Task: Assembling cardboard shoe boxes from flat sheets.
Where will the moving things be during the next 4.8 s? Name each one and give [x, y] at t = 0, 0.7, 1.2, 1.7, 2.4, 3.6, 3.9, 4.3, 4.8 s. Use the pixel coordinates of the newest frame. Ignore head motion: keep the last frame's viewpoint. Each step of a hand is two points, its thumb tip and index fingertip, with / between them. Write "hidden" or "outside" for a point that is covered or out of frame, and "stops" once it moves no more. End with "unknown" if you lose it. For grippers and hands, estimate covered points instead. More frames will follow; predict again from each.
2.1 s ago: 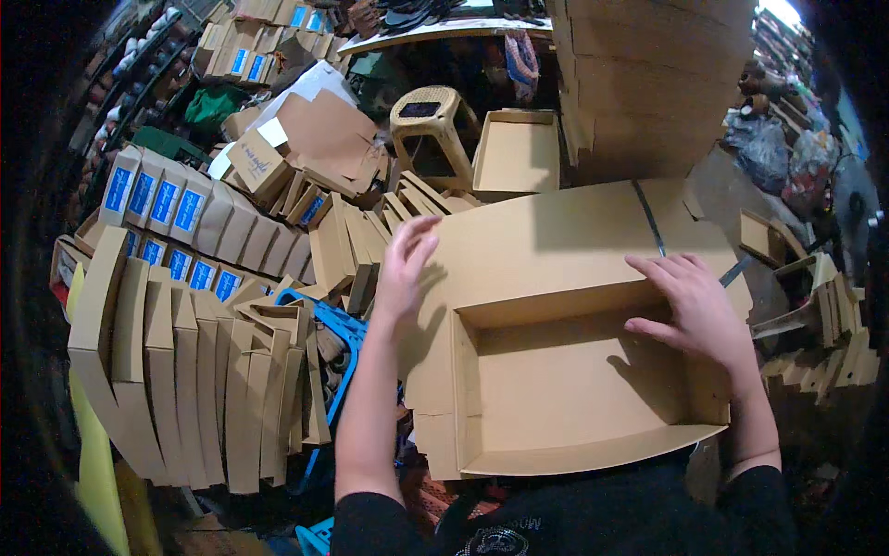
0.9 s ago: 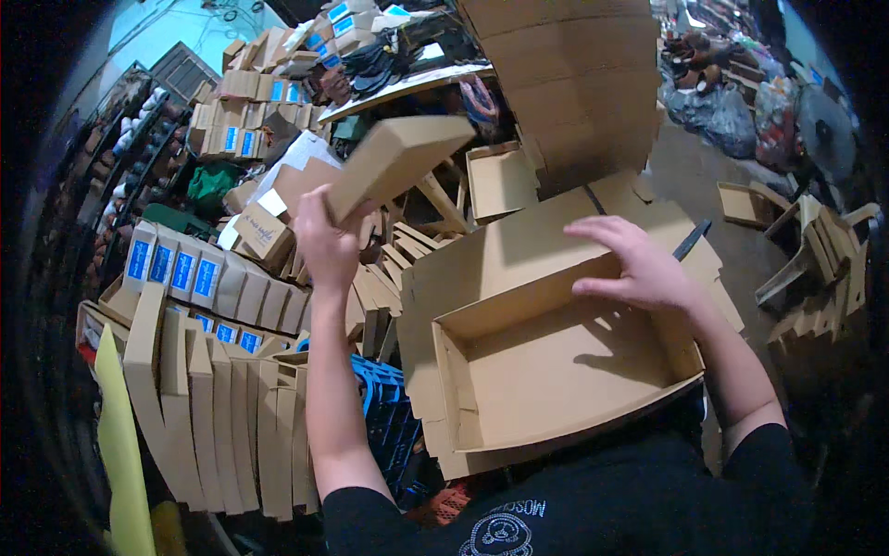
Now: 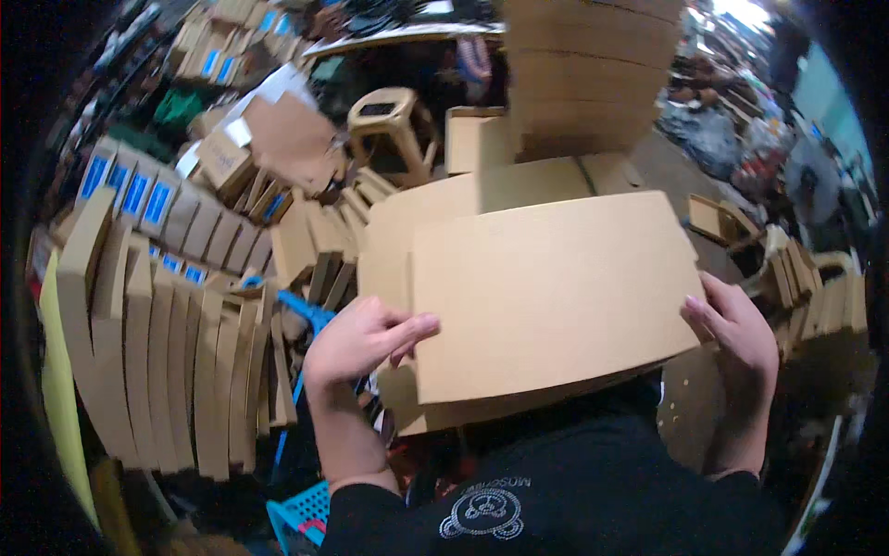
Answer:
deep cardboard shoe box base: [541, 324] [527, 319] [523, 308] [542, 312] [533, 320] [548, 316] [546, 320] [540, 331] [640, 289]
shallow cardboard box lid: [553, 296] [541, 234] [532, 230] [537, 238] [534, 238] [558, 232] [552, 233] [554, 242] [735, 266]
left hand: [433, 316]/[410, 343] [447, 267]/[423, 221] [439, 269]/[418, 223] [404, 246]/[396, 200] [448, 201]/[416, 171] [454, 214]/[445, 177] [448, 217]/[446, 180] [444, 228]/[465, 210] [457, 146]/[457, 144]
right hand: [688, 299]/[688, 291] [666, 283]/[676, 220] [647, 271]/[659, 211] [584, 235]/[606, 177] [635, 220]/[642, 186] [692, 247]/[678, 226] [691, 241]/[676, 225] [698, 274]/[671, 259] [779, 279]/[773, 268]

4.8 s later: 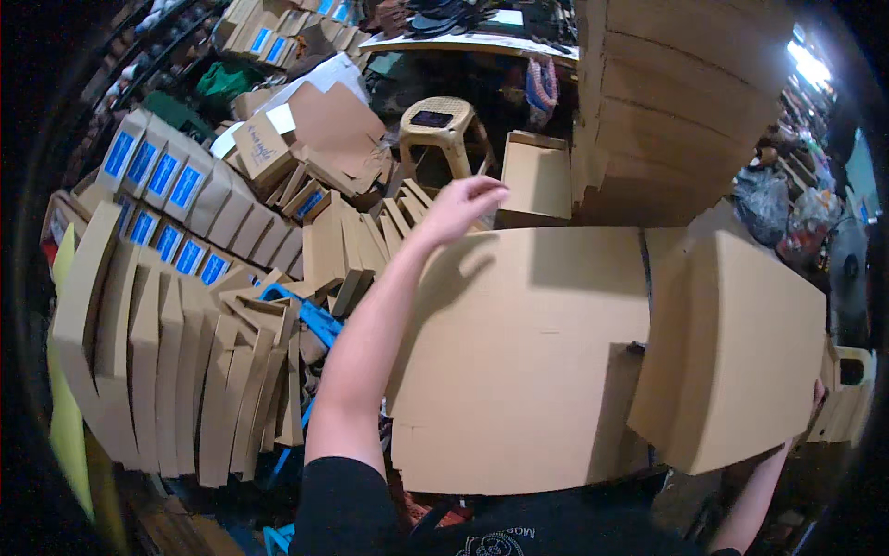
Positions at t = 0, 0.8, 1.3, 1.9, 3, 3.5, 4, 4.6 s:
deep cardboard shoe box base: [664, 359] [626, 432] [612, 431] [570, 282] [486, 178] [534, 196] stops
shallow cardboard box lid: [761, 350] [737, 392] [718, 414] [704, 274] [499, 131] [529, 142] [537, 155] [537, 155]
shallow cardboard box lid: [536, 178] [510, 175] [469, 137] [420, 158] [346, 207] [349, 209] [363, 202] [535, 183]
left hand: [506, 194]/[505, 188] [484, 218]/[474, 213] [436, 172]/[439, 171] [417, 205]/[429, 200] [382, 264]/[364, 262] [378, 275]/[358, 266] [386, 275]/[361, 264] [487, 269]/[461, 225]
right hand: [799, 373]/[796, 360] [791, 351]/[786, 345] [793, 405]/[791, 408] [783, 373]/[775, 361] [509, 149]/[557, 182] [524, 153]/[549, 199] [445, 162]/[451, 171] [693, 212]/[677, 198]

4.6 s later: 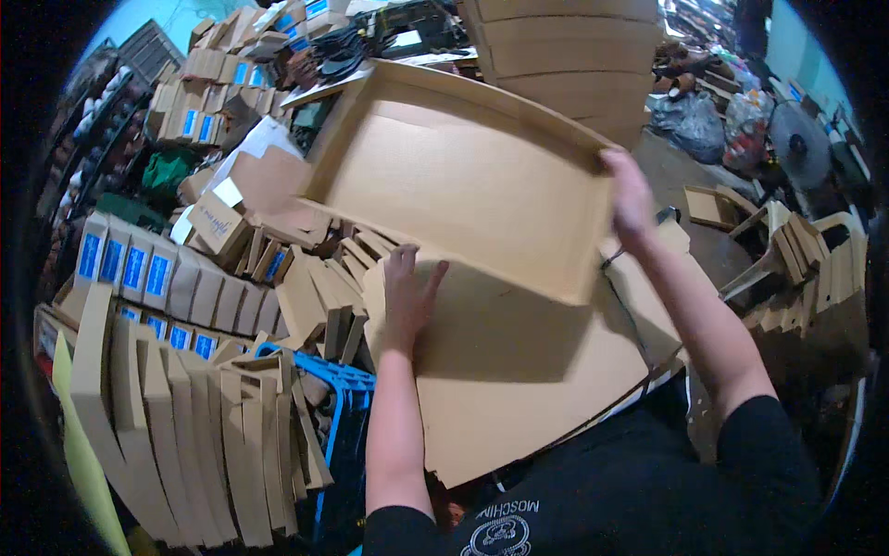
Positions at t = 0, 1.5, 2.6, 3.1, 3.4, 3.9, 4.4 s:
shallow cardboard box lid: [465, 181] [693, 183] [702, 188] [778, 181] [815, 174] [696, 272] [815, 188]
foldable die-cut cardboard box blank: [528, 347] [498, 332] [423, 263] [300, 161] [306, 184] [361, 140] [470, 195]
left hand: [448, 271]/[414, 241] [372, 313]/[348, 310] [216, 281]/[186, 300] [106, 280]/[99, 304] [112, 276]/[98, 276] [97, 217]/[81, 249] [219, 147]/[221, 146]
right hand: [609, 150]/[592, 145] [792, 243]/[780, 232] [796, 252]/[782, 234] [810, 259]/[799, 241] [833, 268]/[824, 241] [806, 234]/[793, 214] [804, 233]/[800, 224]

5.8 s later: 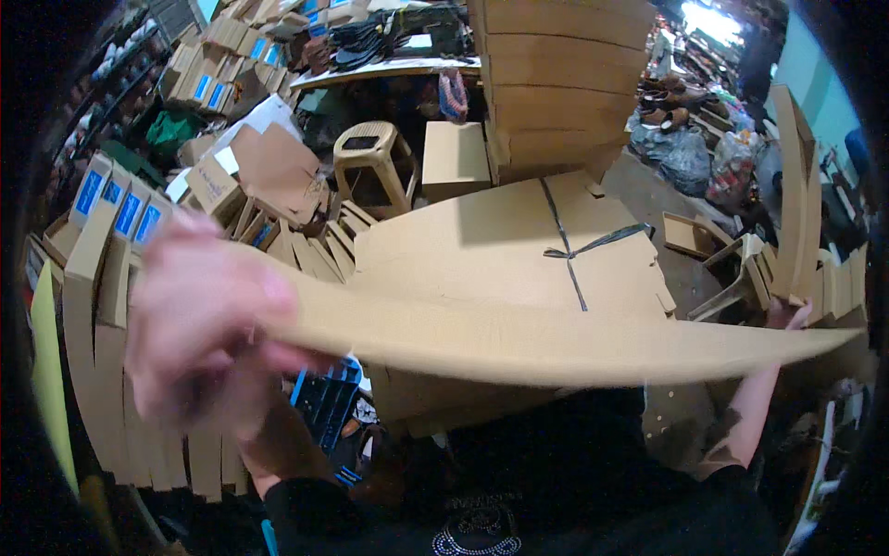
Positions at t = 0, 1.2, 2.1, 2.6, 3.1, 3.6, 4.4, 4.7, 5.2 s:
shallow cardboard box lid: [796, 195] [702, 190] [670, 143] [568, 172] [548, 161] [541, 151] stops
foldable die-cut cardboard box blank: [528, 341] [532, 352] [547, 336] [543, 348] [546, 337] [544, 346] [522, 330] [537, 319] [610, 254]
left hand: [301, 377]/[270, 293] [480, 282]/[468, 230] [484, 260]/[490, 234] [452, 290]/[461, 275] [455, 288]/[459, 277] [454, 292]/[456, 284] [410, 271]/[426, 250] [412, 267]/[422, 246] [329, 235]/[344, 195]
right hand: [815, 251]/[806, 230] [794, 233]/[792, 218] [777, 195]/[776, 175] [648, 155]/[639, 121] [608, 157]/[611, 139] [603, 148]/[611, 136] [660, 221]/[669, 185] [625, 391]/[620, 325] [698, 268]/[680, 263]

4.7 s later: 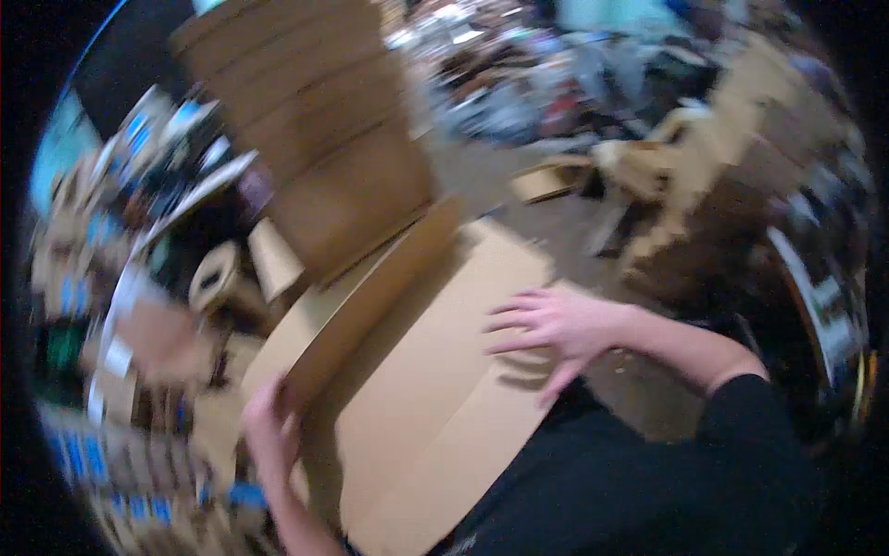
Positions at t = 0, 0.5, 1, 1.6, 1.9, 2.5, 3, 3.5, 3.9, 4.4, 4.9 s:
foldable die-cut cardboard box blank: [424, 375] [437, 292] [357, 330] [281, 376] [258, 421] [242, 452] [276, 476] [238, 429] [261, 408] [269, 395] [282, 389]
left hand: [289, 399]/[286, 376] [204, 423]/[193, 383] [244, 415]/[201, 368] [325, 506]/[321, 456] [233, 552]/[215, 519] [162, 543]/[165, 547] [223, 496]/[201, 508] [277, 476]/[248, 468] [306, 456]/[284, 427] [311, 447]/[301, 426] [324, 441]/[320, 423]
right hand: [541, 396]/[495, 343] [545, 237]/[529, 237] [548, 250]/[526, 254] [406, 367]/[374, 383] [401, 339]/[384, 310] [384, 236]/[375, 241] [337, 405]/[335, 378] [349, 433]/[314, 406] [359, 429]/[328, 405] [368, 379]/[361, 372] [355, 396]/[335, 376]

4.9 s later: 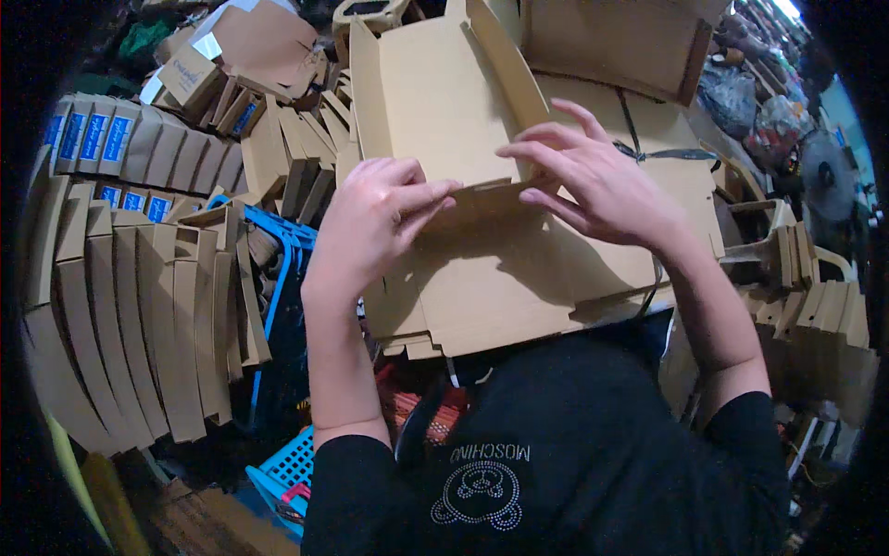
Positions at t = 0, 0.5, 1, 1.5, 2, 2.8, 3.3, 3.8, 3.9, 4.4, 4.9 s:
foldable die-cut cardboard box blank: [444, 118] [440, 126] [442, 138] [439, 126] [446, 129] [493, 164] [450, 125] [616, 56] [654, 80] [671, 96] [725, 338]
left hand: [442, 206]/[454, 185] [446, 205]/[452, 182] [407, 179]/[403, 168] [415, 181]/[410, 172] [423, 185]/[419, 175] [442, 293]/[482, 276] [494, 354]/[484, 333] [285, 358]/[212, 201] [440, 292]/[333, 124] [430, 173]/[368, 91] [556, 240]/[549, 148]
right hand: [530, 187]/[521, 151] [525, 188]/[503, 148] [595, 291]/[574, 237] [577, 290]/[543, 262] [584, 293]/[561, 230] [596, 160]/[567, 155] [568, 159]/[547, 109] [595, 305]/[605, 236] [585, 290]/[638, 228] [607, 261]/[620, 180] [730, 144]/[645, 125]

